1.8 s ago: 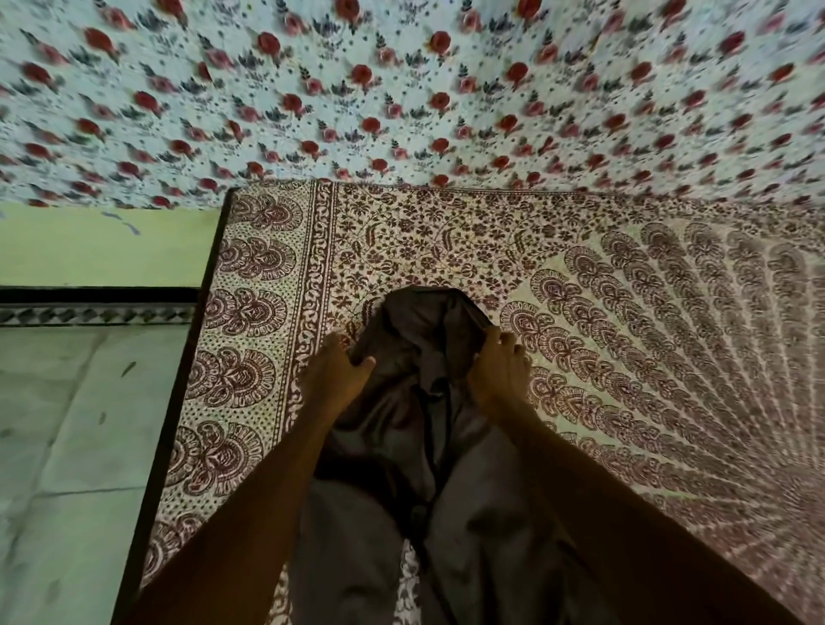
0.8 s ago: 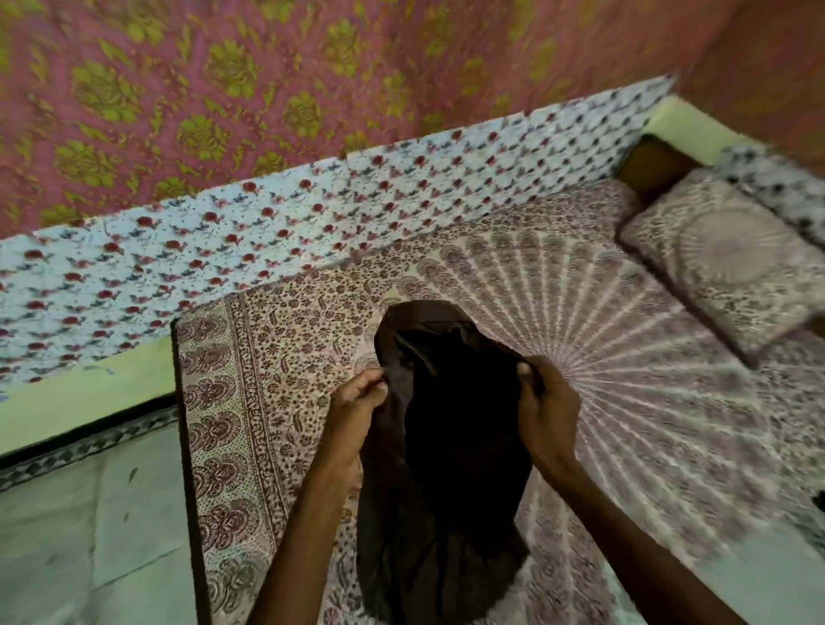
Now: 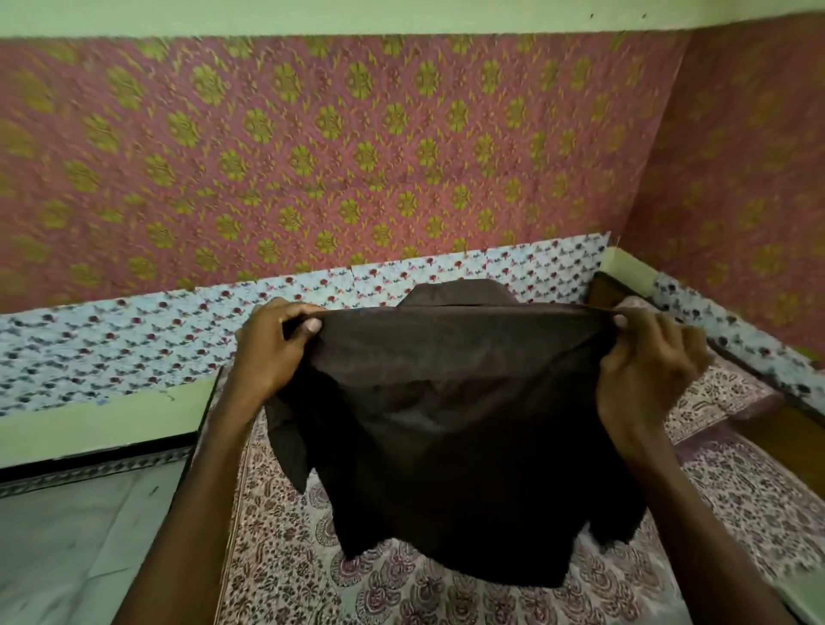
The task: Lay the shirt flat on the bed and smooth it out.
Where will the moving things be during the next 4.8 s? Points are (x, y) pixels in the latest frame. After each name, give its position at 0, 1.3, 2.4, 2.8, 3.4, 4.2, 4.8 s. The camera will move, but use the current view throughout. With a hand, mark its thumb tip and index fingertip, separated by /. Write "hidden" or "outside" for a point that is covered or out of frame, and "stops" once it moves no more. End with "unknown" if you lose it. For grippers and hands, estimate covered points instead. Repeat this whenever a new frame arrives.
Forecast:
dark brown long-sleeved shirt: (458, 432) (415, 425) (403, 433) (419, 422) (426, 415) (428, 414) (433, 407)
left hand: (315, 317)/(324, 311) (370, 374)/(369, 377) (450, 407)/(449, 397) (458, 413)/(454, 399) (478, 402)/(471, 389) (482, 414)/(474, 401) (488, 413)/(483, 398)
right hand: (636, 324)/(623, 317) (459, 379)/(459, 377) (486, 411)/(492, 410) (508, 371)/(513, 371) (535, 380)/(537, 383) (539, 391)/(549, 375) (562, 393)/(574, 378)

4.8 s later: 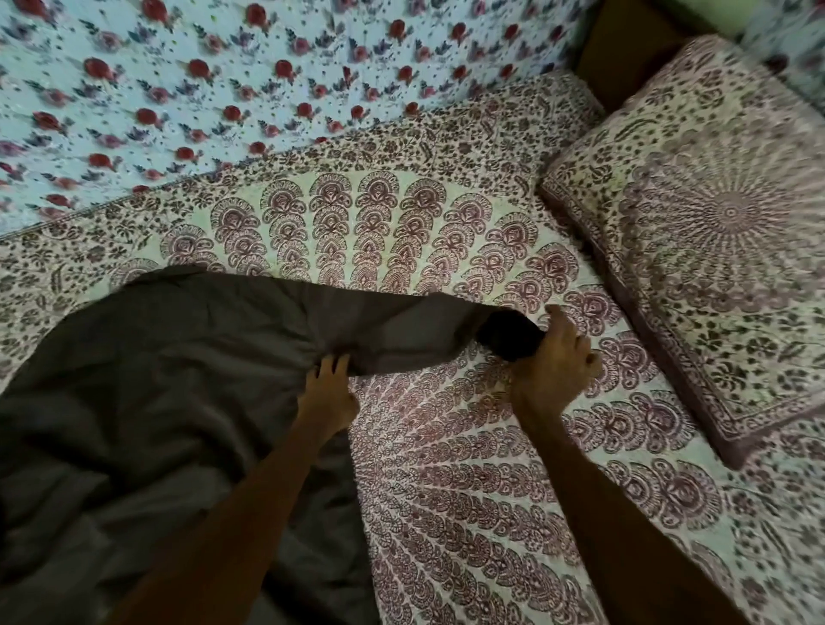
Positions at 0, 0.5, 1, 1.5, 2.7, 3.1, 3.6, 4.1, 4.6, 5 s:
dark brown long-sleeved shirt: (174, 470) (211, 444) (233, 426) (178, 512) (164, 565) (147, 596) (158, 594) (147, 611) (126, 617) outside
left hand: (352, 399)/(345, 355) (387, 381)/(380, 350) (448, 366)/(437, 338) (340, 433)/(340, 412) outside outside outside outside outside outside
right hand: (519, 353)/(552, 313) (540, 407)/(548, 393) (623, 353)/(631, 318) (419, 431)/(413, 432) outside outside outside outside outside outside

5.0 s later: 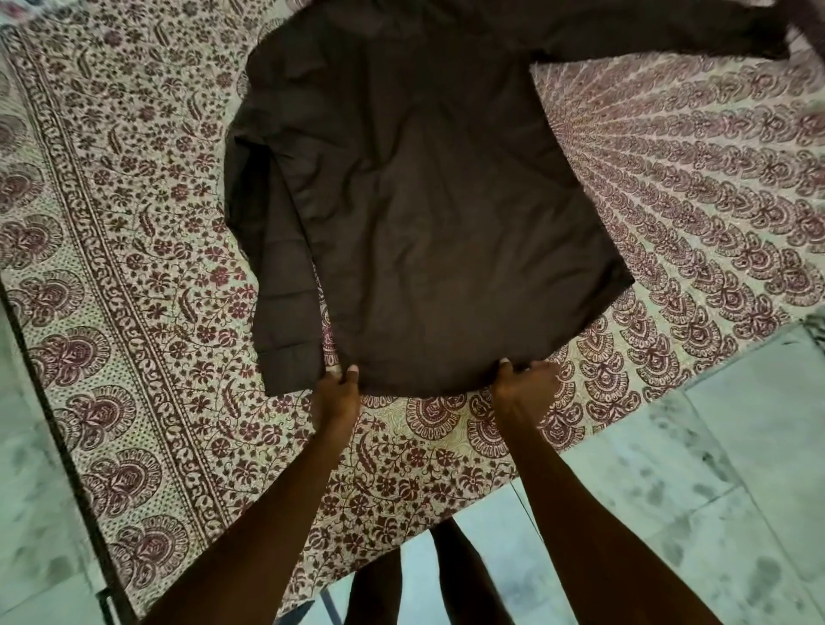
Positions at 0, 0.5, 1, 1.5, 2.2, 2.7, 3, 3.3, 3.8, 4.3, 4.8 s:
dark brown long-sleeved shirt: (438, 193) (445, 197) (419, 194) (369, 152) (367, 133) (380, 144) (379, 144) (352, 137) (312, 136) (294, 139) (273, 137)
left hand: (355, 365)/(354, 383) (362, 355)/(353, 350) (269, 221)/(211, 224) (161, 201)/(163, 183) (194, 128)/(207, 145) (136, 124)/(132, 126) (118, 128)/(91, 135) (100, 181)/(112, 202) (80, 218)/(101, 222) outside (49, 266)/(27, 257)
right hand: (500, 359)/(527, 365) (456, 364)/(462, 358) (317, 229)/(322, 230) (224, 137)/(220, 171) (250, 120)/(227, 136) (233, 163)/(230, 168) (220, 156)/(225, 174) (155, 220)/(188, 205) (148, 222)/(141, 224) (94, 291)/(75, 288) (115, 248)/(95, 223)

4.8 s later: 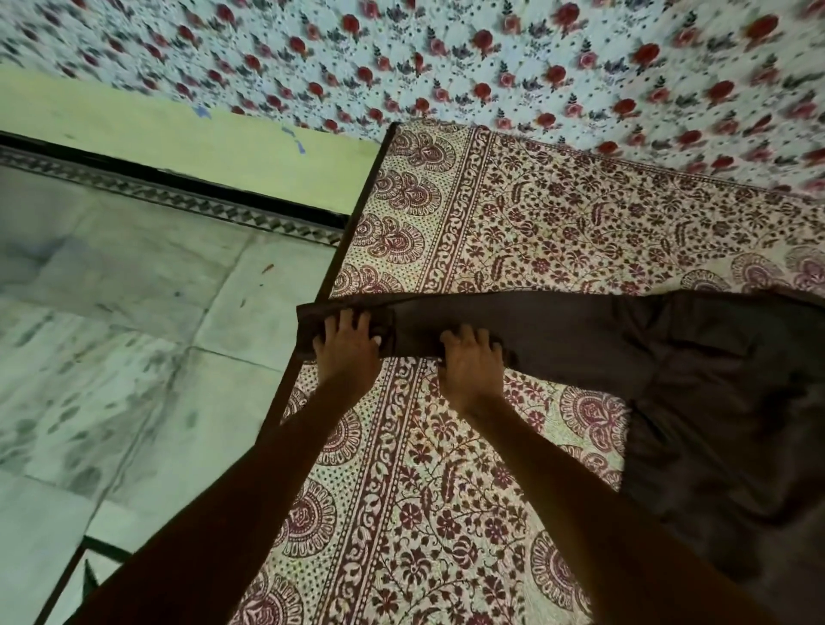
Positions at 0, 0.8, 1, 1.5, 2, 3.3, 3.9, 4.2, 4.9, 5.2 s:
dark brown long-sleeved shirt: (741, 470) (743, 458) (753, 461) outside outside outside outside outside outside outside
left hand: (377, 340)/(366, 314) (363, 306)/(351, 258) (408, 310)/(402, 270) (470, 338)/(469, 299) (636, 494)/(615, 494) outside outside outside outside outside
right hand: (441, 373)/(444, 338) (455, 374)/(442, 332) (459, 366)/(460, 326) (542, 383)/(542, 348) (632, 557)/(645, 540) outside outside outside outside outside

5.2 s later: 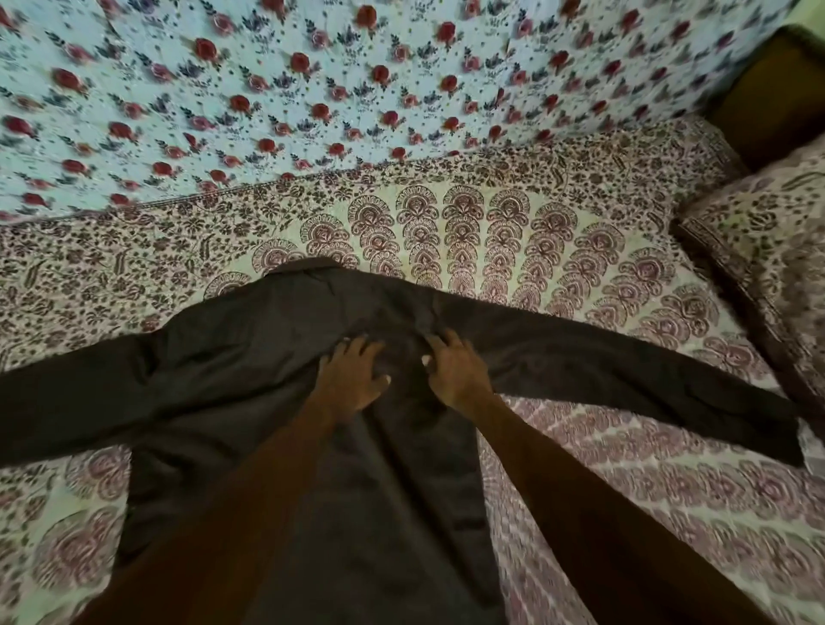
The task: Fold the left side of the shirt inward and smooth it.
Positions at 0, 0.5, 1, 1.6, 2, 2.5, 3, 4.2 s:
dark brown long-sleeved shirt: (309, 477) (326, 442) (325, 425) (312, 437) (313, 441) (308, 448) (351, 432) (274, 480)
left hand: (388, 378)/(379, 342) (370, 316)/(359, 295) (246, 296)/(239, 281) (205, 307)/(190, 289) (250, 311)/(224, 294) (428, 330)/(432, 319) (439, 301)/(449, 272) (331, 291)/(328, 279)
right hand: (427, 360)/(429, 334) (430, 304)/(446, 291) (347, 293)/(368, 270) (286, 308)/(308, 284) (331, 321)/(348, 295) (516, 371)/(526, 353) (473, 398)/(492, 415) (319, 446)/(340, 399)

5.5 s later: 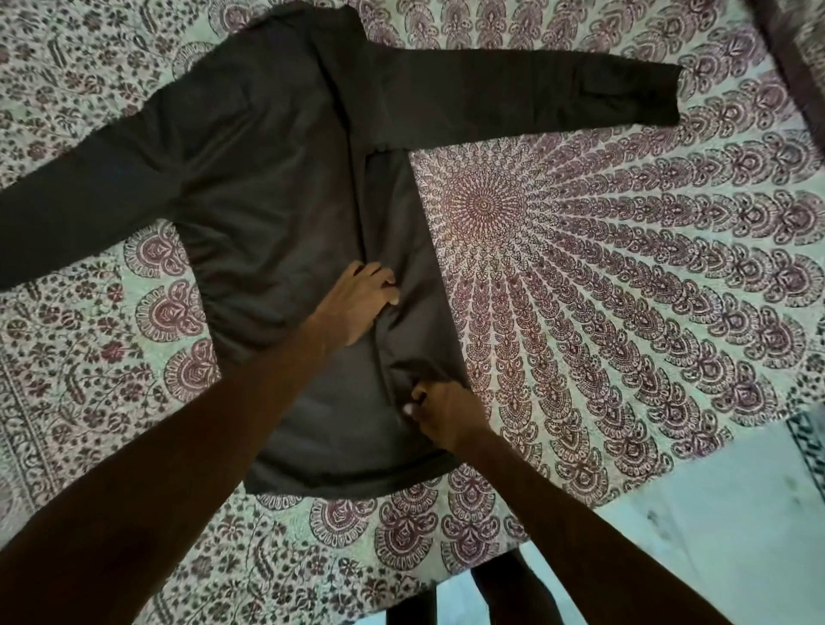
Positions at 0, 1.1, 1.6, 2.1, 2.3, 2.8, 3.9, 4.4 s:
dark brown long-sleeved shirt: (316, 258) (334, 283) (332, 286) (326, 290) (320, 292) (314, 284) (324, 257) (315, 216)
left hand: (374, 306)/(396, 297) (424, 397)/(446, 382) (391, 437)/(404, 424) (348, 479)/(355, 481) (332, 489)/(334, 494) (253, 488)/(231, 476) (399, 159)/(399, 145) (432, 161)/(443, 105)
right hand: (406, 406)/(414, 395) (513, 458)/(516, 447) (453, 462)/(450, 428) (424, 439)/(434, 421) (434, 452)/(436, 429) (384, 467)/(386, 439) (466, 183)/(468, 182) (551, 142)/(566, 119)

